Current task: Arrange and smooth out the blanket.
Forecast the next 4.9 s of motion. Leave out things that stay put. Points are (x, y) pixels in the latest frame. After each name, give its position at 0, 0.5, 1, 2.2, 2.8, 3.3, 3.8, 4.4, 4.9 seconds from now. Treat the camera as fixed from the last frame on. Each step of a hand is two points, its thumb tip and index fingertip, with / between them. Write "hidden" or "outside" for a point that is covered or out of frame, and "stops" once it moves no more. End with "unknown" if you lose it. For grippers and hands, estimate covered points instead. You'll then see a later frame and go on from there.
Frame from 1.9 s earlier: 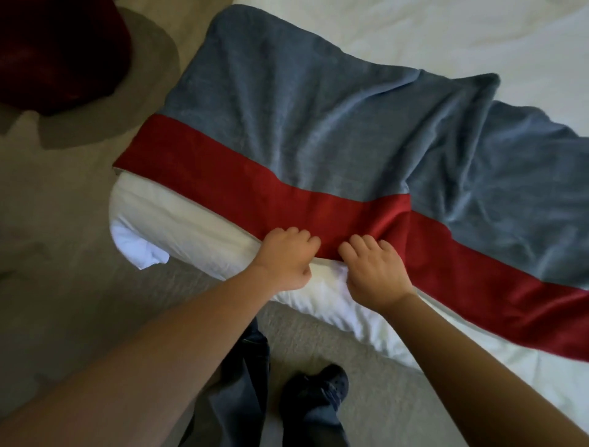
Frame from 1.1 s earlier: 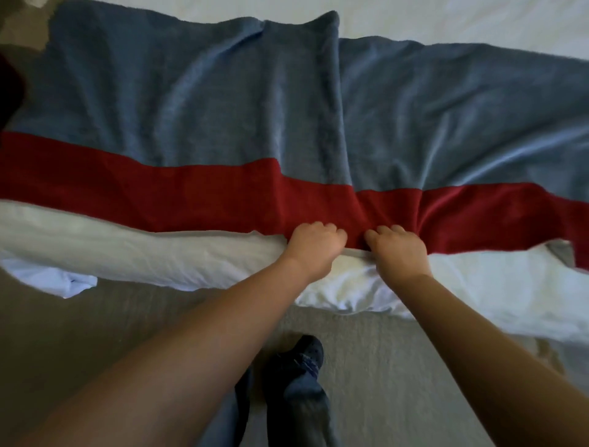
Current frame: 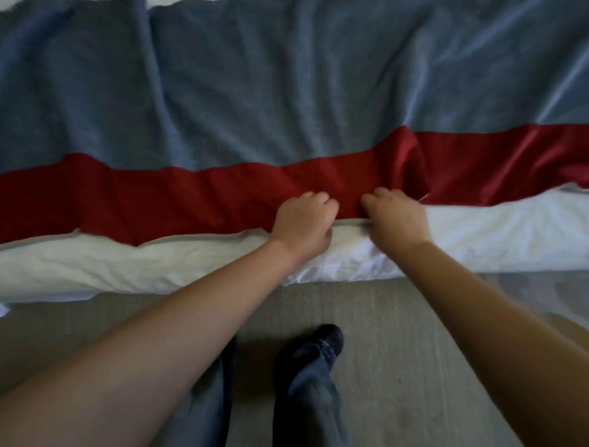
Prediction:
gray-blue blanket with red border: (290, 97) (275, 106) (253, 109) (384, 106) (438, 86) (518, 98) (545, 102) (437, 65) (418, 18)
left hand: (324, 224)/(328, 217) (430, 198)/(449, 178) (460, 226)/(471, 226) outside outside outside outside outside outside
right hand: (378, 214)/(370, 207) (472, 204)/(474, 190) (539, 219)/(525, 215) outside outside outside outside outside outside

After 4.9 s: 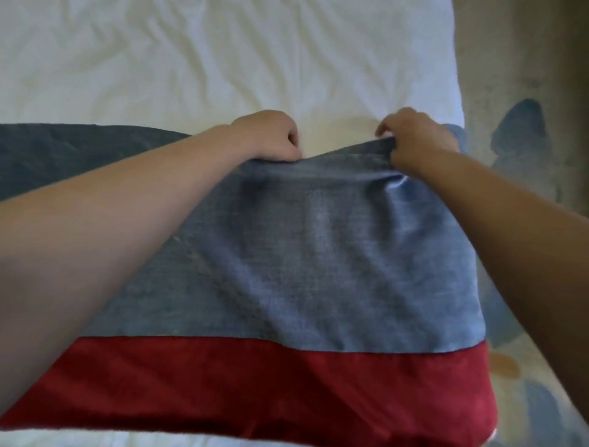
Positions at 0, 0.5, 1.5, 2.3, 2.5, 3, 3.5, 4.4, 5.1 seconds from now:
gray-blue blanket with red border: (37, 170) (55, 172) (59, 161) outside outside outside outside outside outside
left hand: (297, 154)/(294, 156) (329, 121)/(321, 118) (318, 102)/(317, 104) (357, 203)/(337, 173) (371, 338)/(356, 301) (341, 426)/(353, 434) (289, 430)/(299, 426) (49, 422)/(60, 415) outside
right hand: (400, 147)/(381, 129) (432, 124)/(422, 126) (447, 112)/(441, 115) (390, 220)/(400, 191) (393, 336)/(401, 307) (440, 446)/(431, 444) outside (151, 422)/(145, 411) outside/(1, 418)

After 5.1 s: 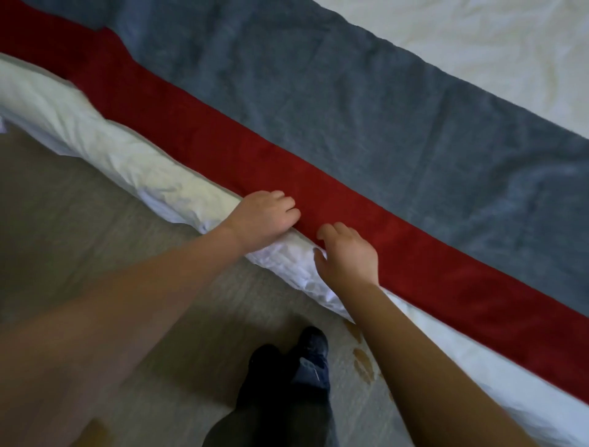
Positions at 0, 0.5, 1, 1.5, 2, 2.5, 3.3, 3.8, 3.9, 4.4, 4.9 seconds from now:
gray-blue blanket with red border: (290, 106) (299, 103) (270, 99) (232, 83) (230, 60) (211, 62) outside outside outside outside outside
left hand: (274, 218)/(278, 222) (240, 212)/(249, 212) (173, 180)/(177, 180) (116, 135)/(119, 136) (107, 120)/(105, 126) (93, 122)/(98, 123) (0, 58)/(8, 63) (3, 72)/outside outside/(2, 60) outside outside
right hand: (319, 246)/(321, 240) (291, 232)/(297, 227) (239, 199)/(236, 197) (168, 155)/(170, 150) (137, 143)/(145, 137) (129, 135)/(131, 134) (91, 118)/(97, 115) (68, 106)/(77, 104) (58, 94)/(71, 93) (11, 68)/outside outside

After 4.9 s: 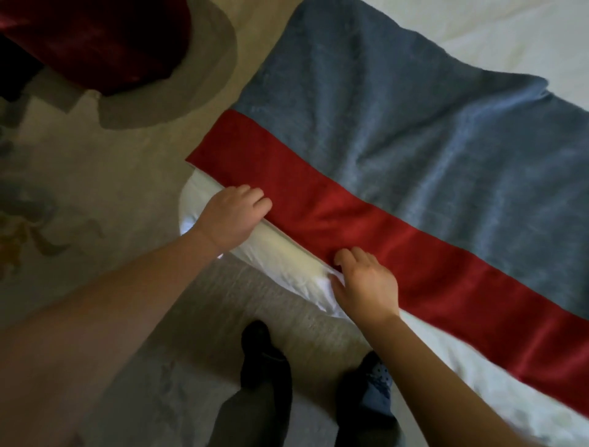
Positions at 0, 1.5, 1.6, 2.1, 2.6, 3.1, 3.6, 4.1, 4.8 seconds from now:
gray-blue blanket with red border: (566, 263) (527, 244) (534, 250) (520, 226) (549, 183) (564, 117) (520, 102) (479, 197) (497, 205)
left hand: (239, 216)/(250, 216) (181, 195)/(187, 192) (177, 192)/(183, 187) (181, 168)/(195, 162) (282, 89)/(287, 85) (319, 7)/(332, 5) (309, 11)/(311, 11) (345, 5)/(342, 11) (392, 20)/(390, 27)
right hand: (337, 283)/(343, 269) (316, 277)/(312, 263) (314, 275)/(312, 262) (306, 238)/(310, 237) (324, 110)/(328, 115) (402, 37)/(399, 30) (386, 25)/(384, 33) (411, 36)/(415, 48) (439, 29)/(435, 49)

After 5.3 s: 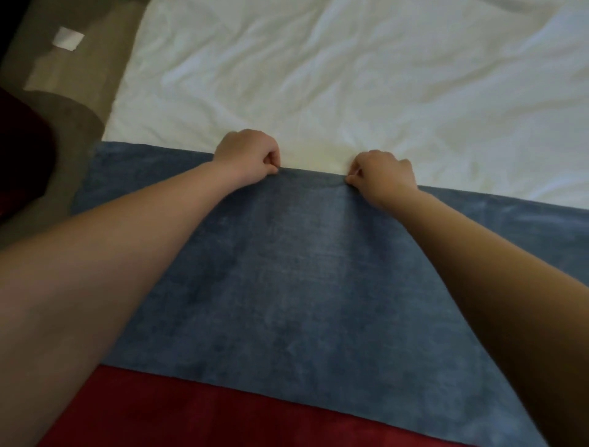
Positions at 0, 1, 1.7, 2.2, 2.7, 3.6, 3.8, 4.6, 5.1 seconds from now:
gray-blue blanket with red border: (479, 369) (480, 356) outside outside (581, 371) (575, 363) (563, 359) (581, 383) outside
left hand: (276, 166)/(276, 166) (362, 172)/(353, 177) (449, 180)/(430, 188) (498, 193)/(495, 197) (588, 209)/(579, 210) outside outside outside outside
right hand: (349, 171)/(353, 174) (442, 183)/(449, 187) (532, 195)/(528, 200) (578, 200)/(577, 205) outside outside outside outside outside

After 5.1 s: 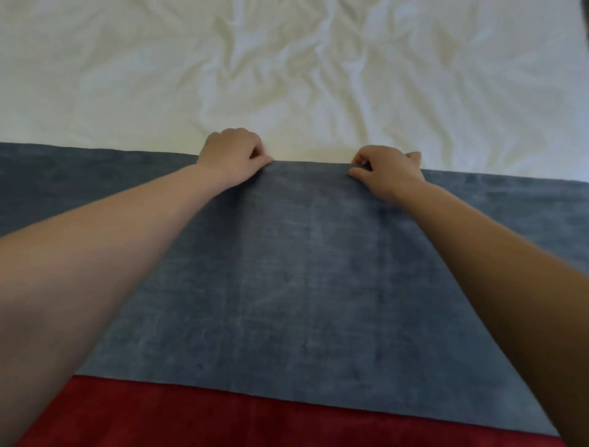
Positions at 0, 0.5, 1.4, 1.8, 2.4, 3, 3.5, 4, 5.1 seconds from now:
gray-blue blanket with red border: (124, 323) (134, 355) (208, 182) (222, 181) (104, 241) (104, 241) (104, 241) (87, 265) outside
left hand: (267, 153)/(260, 161) (298, 157)/(302, 166) (434, 174)/(423, 176) (434, 167)/(433, 175) (466, 185)/(437, 160) (233, 352)/(222, 312) outside/(38, 436) outside outside
right hand: (351, 160)/(355, 166) (418, 164)/(423, 172) (531, 174)/(533, 177) (533, 172)/(538, 174) (483, 188)/(501, 165) (273, 343)/(306, 311) outside/(124, 431) outside (37, 265)/(52, 267)

